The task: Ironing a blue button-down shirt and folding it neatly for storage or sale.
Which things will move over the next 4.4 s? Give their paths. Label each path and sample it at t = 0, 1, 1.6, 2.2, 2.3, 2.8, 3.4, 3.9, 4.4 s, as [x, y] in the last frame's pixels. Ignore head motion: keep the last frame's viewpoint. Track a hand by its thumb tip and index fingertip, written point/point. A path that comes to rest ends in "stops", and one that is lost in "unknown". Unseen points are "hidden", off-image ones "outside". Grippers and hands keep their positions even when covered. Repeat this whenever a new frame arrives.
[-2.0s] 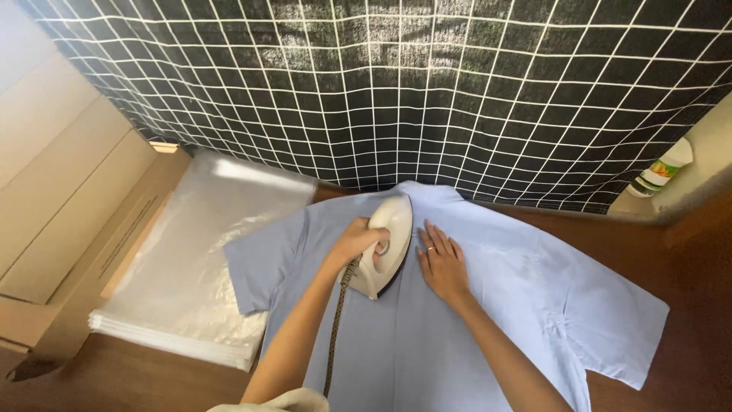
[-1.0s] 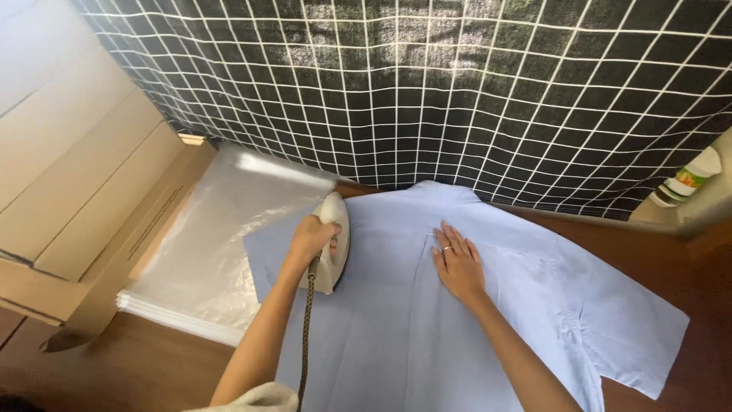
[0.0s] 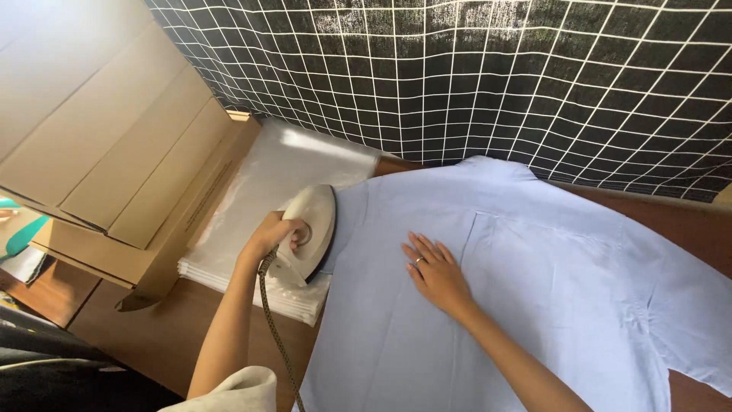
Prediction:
white corded clothes iron: [305, 232] [327, 224] [322, 207] [258, 240] [250, 257] [211, 337] [204, 358] [209, 394] [212, 376]
left hand: [306, 228]/[304, 229] [327, 222]/[326, 225] [327, 198]/[316, 199] [264, 246]/[261, 245] [252, 274]/[250, 274] [232, 361]/[222, 366] [229, 378]/[208, 385] outside/[228, 411] [253, 406]/[220, 404]
right hand: [409, 269]/[402, 250] [411, 267]/[405, 249] [410, 266]/[403, 248] [412, 274]/[405, 254] [418, 279]/[409, 262] [504, 372]/[483, 350] outside outside outside

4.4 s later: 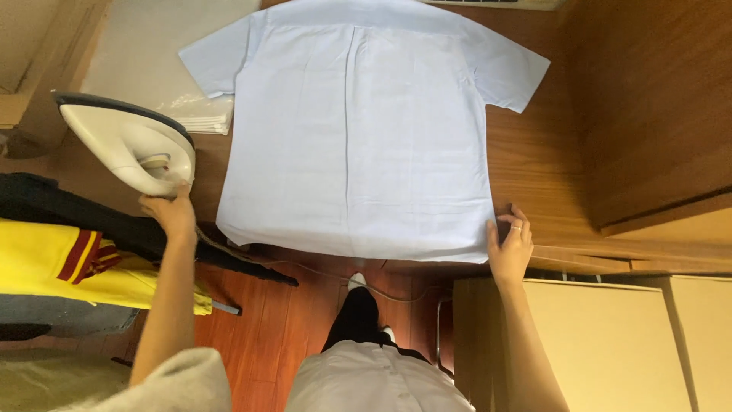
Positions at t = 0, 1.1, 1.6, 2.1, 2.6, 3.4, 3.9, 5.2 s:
light blue short-sleeved shirt: [359, 128] [358, 131] [355, 130] [356, 127] [355, 123] [361, 111] [367, 96] [367, 96]
left hand: [186, 187]/[153, 190] [226, 186]/[227, 190] [223, 191]/[225, 197] [211, 178]/[217, 188] [199, 95]/[209, 98] [252, 108]/[243, 102] [355, 116]/[349, 100] [385, 142]/[377, 109]
right hand: [489, 222]/[501, 220] [494, 204]/[492, 210] [474, 214]/[484, 214] [495, 197]/[496, 204] [517, 113]/[513, 132] [485, 118]/[492, 115] [359, 117]/[360, 99] [382, 137]/[386, 115]

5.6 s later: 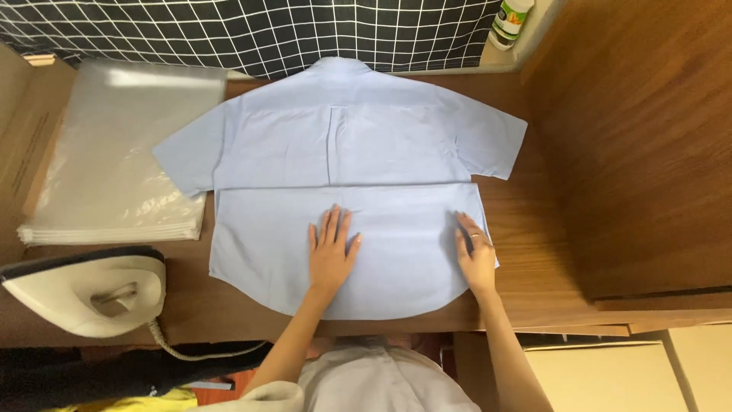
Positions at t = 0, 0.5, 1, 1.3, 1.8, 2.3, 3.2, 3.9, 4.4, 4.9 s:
white corded clothes iron: [91, 293] [91, 293] [91, 293] [91, 293] [102, 279] [297, 240] [383, 253] [380, 207] [441, 224] [398, 241]
left hand: [360, 239]/[349, 214] [236, 274]/[235, 268] [139, 325]/[112, 347] [119, 305]/[59, 343] [90, 267]/[98, 284] [281, 217]/[297, 224] [347, 222]/[343, 204] [350, 222]/[347, 208] [342, 220]/[336, 219] [338, 218]/[336, 208]
right hand: [456, 232]/[456, 219] [381, 210]/[379, 222] [276, 257]/[292, 275] [250, 253]/[263, 272] [231, 251]/[231, 271] [276, 228]/[292, 237] [372, 234]/[376, 235] [370, 181]/[374, 188] [435, 202]/[445, 214] [384, 216]/[393, 218]

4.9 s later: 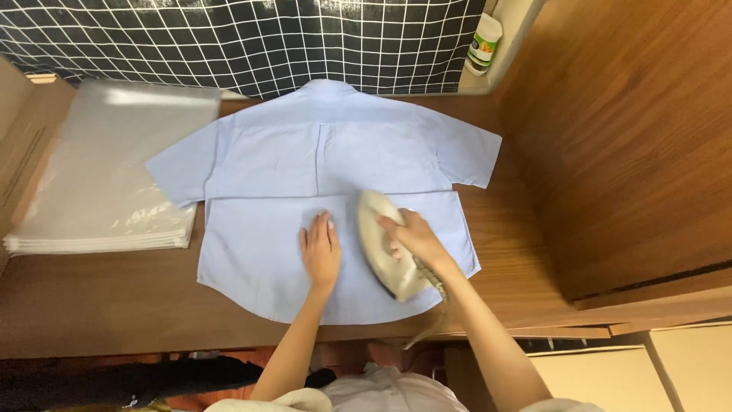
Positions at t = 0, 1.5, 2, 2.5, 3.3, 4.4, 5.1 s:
white corded clothes iron: [389, 245] [390, 270] [472, 267] [406, 312] [503, 313] [438, 330] [501, 315]
left hand: [331, 225]/[329, 216] [349, 234]/[338, 215] [350, 234]/[337, 215] [336, 260]/[336, 247] [353, 275]/[347, 252] [334, 270]/[336, 258] [328, 252]/[329, 247]
right hand: [375, 218]/[384, 223] [377, 259]/[394, 252] [468, 251]/[481, 258] [403, 305]/[401, 277] [495, 296]/[506, 296] [433, 323]/[431, 295] [498, 289]/[494, 284]

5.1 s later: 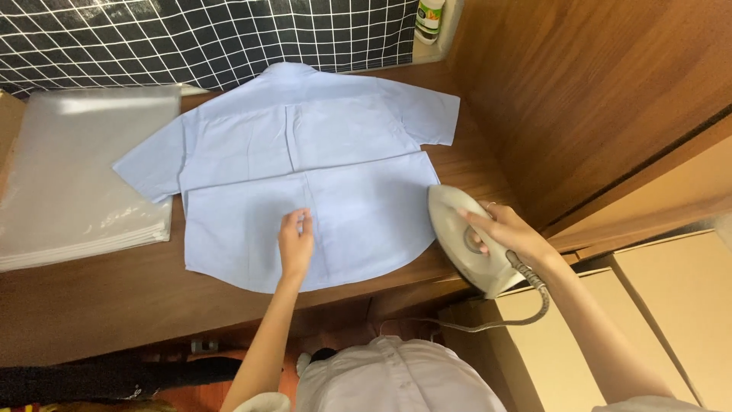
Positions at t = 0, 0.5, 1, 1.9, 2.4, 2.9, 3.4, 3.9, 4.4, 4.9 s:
white corded clothes iron: [472, 240] [354, 216] [285, 215] [174, 222] [256, 216] [175, 230] [236, 238] [257, 270] [214, 283] [214, 285]
left hand: [308, 217]/[308, 212] [361, 195]/[354, 199] [294, 206]/[291, 204] [183, 213]/[181, 223] [263, 198]/[264, 208] [179, 215]/[180, 225] [243, 222]/[242, 235] [261, 255]/[247, 265] [209, 269]/[206, 277] [210, 268]/[210, 278]
right hand: [465, 216]/[463, 215] [357, 178]/[336, 207] [323, 191]/[313, 178] [310, 195]/[304, 179] [311, 197]/[305, 181] [312, 197]/[307, 181] [314, 199]/[312, 184] [317, 203]/[313, 188] stops

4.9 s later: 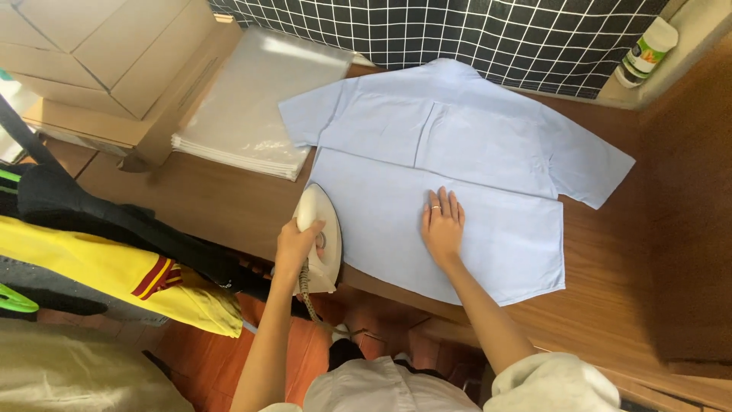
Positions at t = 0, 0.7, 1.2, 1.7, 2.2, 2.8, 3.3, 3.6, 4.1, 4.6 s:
white corded clothes iron: [317, 238] [368, 279] [318, 260] [307, 256] [239, 180] [231, 160] [229, 172] [232, 181] [234, 177] [228, 169]
left hand: [321, 223]/[316, 230] [373, 278]/[372, 270] [318, 254]/[316, 248] [309, 247]/[302, 244] [244, 197]/[239, 202] [243, 179]/[236, 185] [250, 202]/[235, 208] [259, 214]/[239, 220] [266, 205]/[245, 213] [296, 208]/[275, 218]
right hand: [427, 208]/[432, 194] [428, 210]/[432, 195] [428, 210]/[432, 196] [428, 211]/[432, 197] [429, 209]/[433, 194] [428, 203]/[430, 190] [430, 204]/[433, 192] [430, 207]/[432, 194] [431, 209]/[434, 195] [519, 250]/[538, 238]

